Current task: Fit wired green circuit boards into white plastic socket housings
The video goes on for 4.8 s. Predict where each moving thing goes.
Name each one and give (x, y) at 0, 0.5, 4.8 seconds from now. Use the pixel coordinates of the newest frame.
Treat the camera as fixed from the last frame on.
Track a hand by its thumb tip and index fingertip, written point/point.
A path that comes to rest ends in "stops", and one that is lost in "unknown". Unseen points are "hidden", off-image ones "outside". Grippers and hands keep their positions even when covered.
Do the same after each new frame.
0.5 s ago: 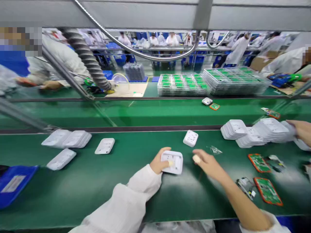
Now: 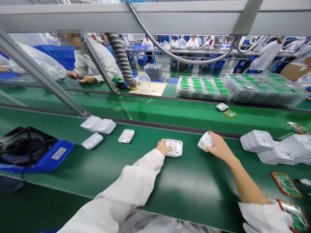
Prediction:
white plastic socket housing: (206, 141) (190, 148) hidden
left hand: (172, 148)/(169, 142) (161, 139)/(159, 133) unknown
right hand: (205, 145)/(206, 133) (194, 145)/(190, 143) unknown

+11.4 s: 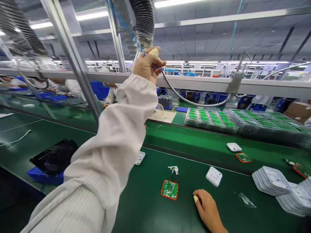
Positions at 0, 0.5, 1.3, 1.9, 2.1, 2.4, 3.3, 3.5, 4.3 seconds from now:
white plastic socket housing: (214, 176) (214, 176) (214, 176) (214, 176) (214, 176) (214, 176) (181, 173) (164, 162) (158, 162)
wired green circuit board with orange rim: (170, 190) (170, 190) (170, 190) (170, 190) (170, 190) (170, 190) (170, 190) (170, 190) (176, 195)
left hand: (150, 60)/(160, 58) (167, 177)/(168, 176) (174, 198)/(174, 199) (169, 192)/(177, 184) (167, 185)/(171, 179) (171, 174)/(170, 163) (175, 172)/(178, 165) (163, 161)/(162, 156) (181, 176)/(179, 174)
right hand: (199, 200)/(195, 200) (199, 201)/(196, 199) (177, 190)/(175, 190) (169, 208)/(168, 205) (161, 231)/(160, 222) outside (186, 175)/(183, 171) (184, 169)/(183, 166) (190, 181)/(189, 181)

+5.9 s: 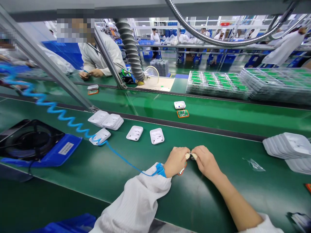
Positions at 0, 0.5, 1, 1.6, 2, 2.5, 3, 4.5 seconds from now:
white plastic socket housing: (157, 136) (157, 136) (158, 135) (179, 146) (186, 153) (186, 158) (185, 155) (183, 152)
wired green circuit board with orange rim: (183, 168) (178, 164) (176, 164) (181, 176) (191, 173) (192, 177) (201, 157) (192, 150)
left hand: (187, 154)/(190, 157) (175, 141)/(177, 138) (153, 135)/(157, 126) (171, 144)/(175, 139) (182, 154)/(186, 143) (182, 152)/(187, 148) (182, 148)/(186, 147) (180, 146)/(182, 143)
right hand: (196, 155)/(192, 156) (196, 149)/(196, 142) (190, 152)/(191, 150) (187, 155)/(185, 153) (195, 152)/(190, 148) (190, 151)/(189, 149) (188, 155)/(186, 157) (189, 157)/(189, 154)

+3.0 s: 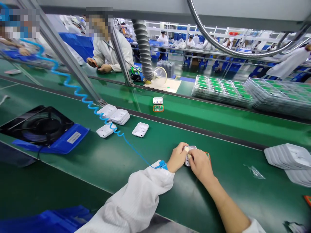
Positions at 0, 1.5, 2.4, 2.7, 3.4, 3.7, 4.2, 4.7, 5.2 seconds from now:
white plastic socket housing: (190, 155) (189, 152) (196, 146) (197, 148) (205, 113) (181, 109) stops
wired green circuit board with orange rim: (207, 157) (199, 150) hidden hidden (192, 121) (176, 104) stops
wired green circuit board with orange rim: hidden hidden outside outside outside outside (195, 159) (179, 145) (182, 173)
left hand: (187, 148)/(190, 148) (184, 147)/(186, 143) (188, 150)/(194, 146) (187, 150)/(194, 147) (177, 138)/(178, 137) (179, 141)/(181, 139) (179, 142)/(181, 141) (172, 135)/(174, 134) (171, 136)/(173, 134)
right hand: (191, 156)/(189, 157) (192, 158)/(192, 155) (194, 157)/(193, 149) (195, 159)/(192, 152) (206, 129)/(211, 124) (262, 191)/(270, 182) (190, 181)/(184, 166) (182, 144)/(177, 138) (194, 154)/(192, 152)

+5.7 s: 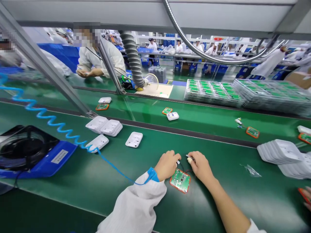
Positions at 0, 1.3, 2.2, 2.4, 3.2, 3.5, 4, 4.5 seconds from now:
wired green circuit board with orange rim: (253, 132) (253, 132) (253, 132) (253, 132) (253, 132) (253, 132) (238, 151) (230, 160)
left hand: (173, 162)/(180, 159) (186, 159)/(186, 157) (188, 161)/(188, 160) (188, 161)/(188, 160) (186, 162)/(188, 163) (181, 157)/(184, 158) (181, 159)/(184, 158) (149, 136)/(150, 133)
right hand: (191, 159)/(188, 158) (196, 160)/(192, 161) (196, 162)/(191, 163) (196, 161)/(192, 162) (192, 164)/(190, 166) (209, 136)/(209, 132) unknown

